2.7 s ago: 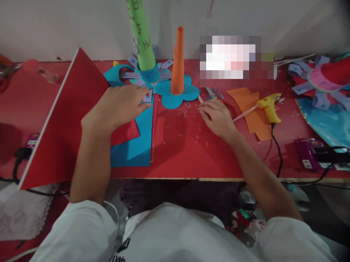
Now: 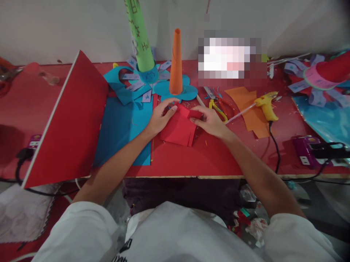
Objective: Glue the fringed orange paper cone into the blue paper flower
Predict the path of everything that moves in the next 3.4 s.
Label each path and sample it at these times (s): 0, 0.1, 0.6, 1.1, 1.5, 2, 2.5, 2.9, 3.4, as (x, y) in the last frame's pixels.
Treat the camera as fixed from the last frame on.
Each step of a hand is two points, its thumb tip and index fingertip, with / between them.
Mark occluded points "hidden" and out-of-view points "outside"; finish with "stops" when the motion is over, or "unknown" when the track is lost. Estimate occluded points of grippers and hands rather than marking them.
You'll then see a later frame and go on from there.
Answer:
red paper sheet: (179, 126) (180, 126) (181, 126) (194, 116) (187, 98) (190, 111) (191, 105) (175, 92) (180, 91)
left hand: (177, 106)/(179, 101) (177, 107)/(179, 98) (178, 107)/(173, 109) (184, 118)/(178, 109) (173, 112)/(172, 111) (187, 131)/(189, 131) (183, 112)/(173, 117) (171, 104)/(164, 110) (170, 103)/(164, 109)
right hand: (187, 119)/(186, 113) (188, 119)/(187, 114) (192, 113)/(187, 110) (207, 99)/(206, 104) (222, 93)/(210, 98) (194, 112)/(191, 108) unknown

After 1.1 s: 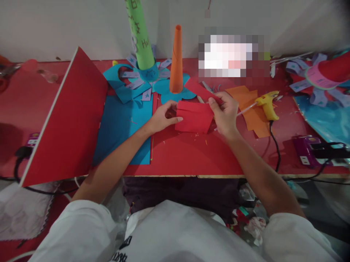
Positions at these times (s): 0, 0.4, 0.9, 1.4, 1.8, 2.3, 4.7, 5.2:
red paper sheet: (195, 115) (187, 97) (191, 110) (192, 104) (176, 91) (179, 90) (202, 28) (241, 87)
scissors with yellow and red handles: (209, 90) (209, 90) (209, 90) (209, 90) (209, 90) (215, 103) (234, 85) (226, 91)
left hand: (184, 117)/(178, 108) (173, 111)/(172, 110) (187, 130)/(189, 130) (183, 111)/(173, 116) (171, 102)/(164, 109) (170, 102)/(164, 108) (189, 65)/(190, 70) (219, 95)/(206, 104)
right hand: (208, 97)/(206, 102) (223, 92)/(211, 97) (194, 111)/(191, 107) unknown

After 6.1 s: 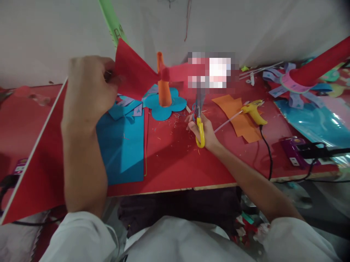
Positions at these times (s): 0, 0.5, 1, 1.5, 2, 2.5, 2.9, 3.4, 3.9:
red paper sheet: (141, 73) (138, 34) (142, 44) (161, 30) (157, 25) (169, 43) (173, 48) (176, 53) (173, 53)
scissors with yellow and red handles: (199, 113) (195, 114) (186, 120) (184, 126) (184, 124) (189, 120) stops
left hand: (119, 80)/(124, 81) (135, 55)/(133, 54) (134, 63)/(120, 69) (156, 59)/(150, 62) (150, 57)/(146, 62) (162, 71)/(158, 76) (177, 83)/(165, 68) (180, 88)/(170, 78) (181, 86)/(170, 80)
right hand: (188, 122)/(190, 122) (183, 123)/(192, 122) (177, 131)/(186, 124) (179, 138)/(181, 141) (173, 136)/(184, 137) (177, 131)/(186, 133) (180, 128)/(187, 131) (179, 128)/(186, 130) (177, 128)/(188, 134)

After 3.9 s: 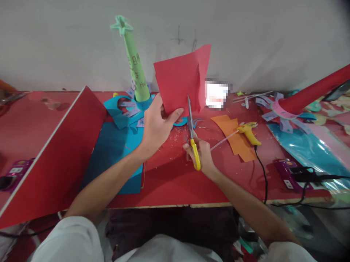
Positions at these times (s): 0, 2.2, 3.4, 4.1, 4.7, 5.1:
red paper sheet: (182, 82) (188, 104) (158, 83) (168, 90) (177, 104) (176, 103)
scissors with yellow and red handles: (191, 133) hidden (185, 139) (187, 137) stops
left hand: (186, 108)/(176, 101) (192, 116)/(188, 118) (169, 89)/(163, 92) (178, 97)/(170, 98) (184, 106)/(175, 113) (182, 107)/(173, 115)

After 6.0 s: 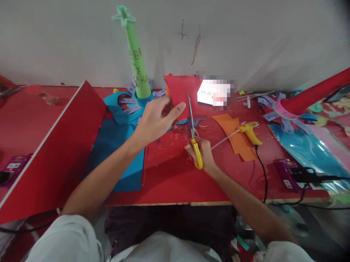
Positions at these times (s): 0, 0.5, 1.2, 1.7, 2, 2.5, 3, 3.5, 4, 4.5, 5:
red paper sheet: (182, 95) (179, 95) (183, 99) (185, 101) (186, 103) (181, 116) (181, 117) (187, 116) (188, 109) (166, 83) (178, 148)
scissors with yellow and red handles: (192, 132) (190, 133) (191, 134) (193, 133) (192, 133) (189, 134) (190, 135) (197, 141) (194, 132) (210, 127) (222, 116)
left hand: (189, 101)/(175, 116) (183, 99)/(174, 109) (187, 103)/(178, 108) unknown
right hand: (181, 145)/(190, 149) (180, 146)/(185, 147) (181, 146)/(187, 150) (185, 145)/(187, 148) (180, 146)/(187, 150) (178, 147)/(185, 148) (177, 149)/(186, 152) (194, 157)/(187, 163) (189, 146)/(188, 153) (206, 138)/(197, 139) (217, 122)/(207, 130)

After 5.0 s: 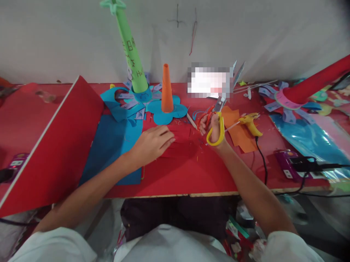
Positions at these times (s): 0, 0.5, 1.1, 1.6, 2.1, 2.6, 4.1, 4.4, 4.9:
scissors with yellow and red handles: (220, 107) (215, 107) (209, 110) (209, 112) (209, 113) (208, 113) (206, 116) (197, 112) (197, 112)
left hand: (173, 139)/(171, 140) (140, 110)/(144, 103) (168, 132)/(163, 126) (169, 134)/(164, 123) (168, 134)/(167, 127) (169, 131)/(169, 124) (167, 130)/(170, 131) (167, 130)/(169, 131) (165, 131)/(168, 134)
right hand: (214, 113)/(205, 123) (208, 115)/(202, 126) (203, 119)/(198, 127) (202, 121)/(197, 127) (195, 120)/(198, 128) (194, 121)/(197, 123) (209, 123)/(214, 119) (192, 125)/(190, 116) (182, 130)/(178, 133)

